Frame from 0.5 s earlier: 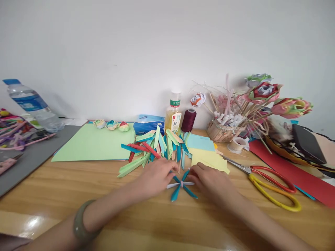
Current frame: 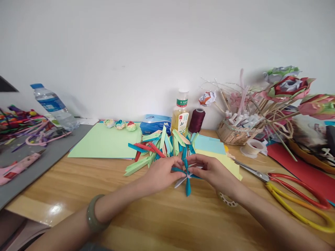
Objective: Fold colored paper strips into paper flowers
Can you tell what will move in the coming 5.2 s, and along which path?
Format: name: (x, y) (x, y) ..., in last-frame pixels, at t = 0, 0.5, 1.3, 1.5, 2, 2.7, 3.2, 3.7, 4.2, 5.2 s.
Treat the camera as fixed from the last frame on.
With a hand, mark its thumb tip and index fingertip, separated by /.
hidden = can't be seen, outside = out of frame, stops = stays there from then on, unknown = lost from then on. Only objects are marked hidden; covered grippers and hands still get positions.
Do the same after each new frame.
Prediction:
teal and white paper flower: (188, 176) (191, 147) (189, 140) (189, 140) (190, 140) (194, 148) (189, 146) (188, 157) (192, 161) (193, 156)
left hand: (186, 174)/(186, 169) (192, 147)/(191, 133) (183, 142)/(192, 130) (183, 138)/(193, 133) (185, 140)/(189, 134) (190, 148)/(193, 150) (192, 144)/(184, 133) (194, 159)/(191, 160) (200, 163)/(196, 163) (198, 158)/(199, 159)
right hand: (188, 168)/(182, 164) (194, 137)/(192, 131) (200, 139)/(195, 134) (194, 142)/(195, 132) (195, 144)/(193, 142) (196, 140)/(194, 149) (193, 140)/(193, 145) (192, 156)/(193, 158) (196, 156)/(199, 162) (200, 148)/(201, 154)

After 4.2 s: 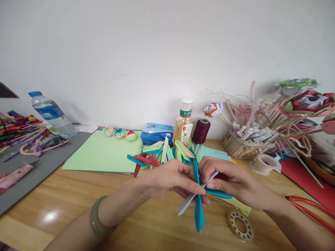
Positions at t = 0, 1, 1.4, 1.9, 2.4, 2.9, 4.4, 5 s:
teal and white paper flower: (199, 190) (201, 185) (201, 183) (197, 167) (198, 157) (197, 162) (194, 158) (198, 163)
left hand: (210, 193)/(204, 190) (207, 187)/(207, 186) (204, 175)/(205, 180) (197, 168)/(199, 154) (192, 160)/(183, 153) (190, 161)/(196, 161) (194, 158)/(189, 151) (193, 163)/(196, 156)
right hand: (205, 183)/(208, 190) (209, 174)/(210, 180) (210, 172)/(206, 175) (201, 165)/(198, 159) (202, 164)/(205, 153) (206, 166)/(203, 164) (206, 166)/(198, 162) (204, 163)/(196, 153)

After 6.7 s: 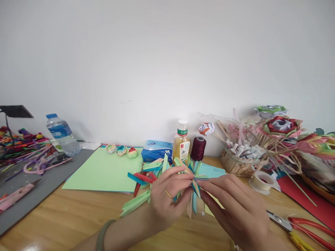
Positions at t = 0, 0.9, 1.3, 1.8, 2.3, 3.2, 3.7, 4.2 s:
teal and white paper flower: (194, 183) (194, 182) (198, 201) (196, 197) (196, 201) (195, 197) stops
left hand: (190, 186)/(196, 186) (187, 186)/(195, 192) (205, 203)/(193, 198) (201, 191)/(188, 186) (199, 192)/(192, 188) (199, 190)/(192, 186) (200, 190)/(193, 183) (197, 190)/(190, 185)
right hand: (203, 187)/(198, 185) (216, 203)/(202, 201) (199, 199)/(203, 199) (195, 186)/(199, 189) (198, 189)/(196, 193) (194, 188)/(196, 189) (194, 184)/(197, 188) (194, 185)/(196, 189)

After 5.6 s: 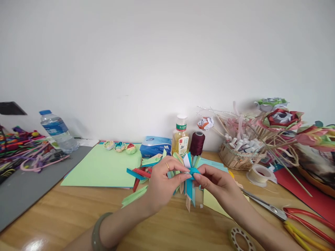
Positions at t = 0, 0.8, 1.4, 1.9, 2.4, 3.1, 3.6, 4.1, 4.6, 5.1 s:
teal and white paper flower: (192, 175) (189, 179) (185, 185) (184, 185) (191, 182) (201, 196) (199, 192) (196, 187) (193, 180) (191, 180)
left hand: (190, 173)/(187, 173) (189, 170)/(185, 167) (189, 170)/(187, 169) (188, 170)/(186, 170) (190, 179)/(190, 177) (200, 196)/(200, 195) (197, 188)/(197, 189) (191, 180)/(189, 182) (186, 173)/(187, 175) (181, 169)/(182, 171)
right hand: (192, 174)/(195, 184) (196, 177)/(195, 171) (192, 188)/(182, 183) (192, 188)/(185, 188) (207, 185)/(197, 180) (201, 191)/(195, 190) (201, 188)/(193, 187) (200, 190)/(194, 187) (201, 173)/(193, 167) (200, 175)/(203, 180)

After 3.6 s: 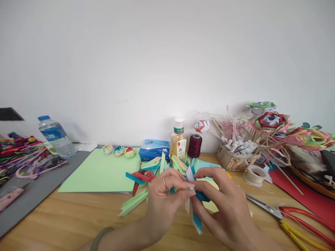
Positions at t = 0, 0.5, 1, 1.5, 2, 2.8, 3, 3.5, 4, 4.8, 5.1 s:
teal and white paper flower: (196, 193) (193, 188) (190, 181) (189, 181) (191, 179) (188, 180) (188, 181) (186, 182) (191, 193) stops
left hand: (194, 189)/(194, 189) (189, 181)/(186, 184) (184, 175)/(184, 176) (179, 171)/(180, 173) (175, 169)/(177, 171) (190, 179)/(186, 174) (189, 181)/(185, 176) (185, 180)/(186, 178) (191, 195)/(187, 184) (192, 192)/(190, 184) (191, 189)/(188, 182)
right hand: (198, 189)/(191, 188) (197, 191)/(191, 188) (197, 174)/(190, 169) (196, 176)/(200, 181) (203, 162)/(197, 161) (192, 179)/(191, 173) (192, 179)/(191, 175) (193, 179)/(194, 177) (190, 188)/(196, 190) (190, 188)/(195, 184) (189, 187)/(196, 183)

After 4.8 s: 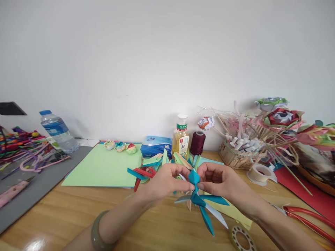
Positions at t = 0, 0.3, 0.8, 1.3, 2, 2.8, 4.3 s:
teal and white paper flower: (196, 194) (196, 193) (195, 189) (194, 187) (192, 173) (193, 175) (192, 172)
left hand: (195, 189)/(193, 182) (195, 187)/(192, 179) (192, 187)/(190, 180) (187, 183)/(195, 182) (187, 177)/(188, 177) (185, 168)/(187, 170) (184, 174)/(186, 178)
right hand: (194, 186)/(199, 182) (193, 186)/(200, 181) (196, 182)/(199, 183) (203, 183)/(202, 190) (196, 174)/(199, 183) (194, 174)/(200, 182) (197, 172)/(198, 181)

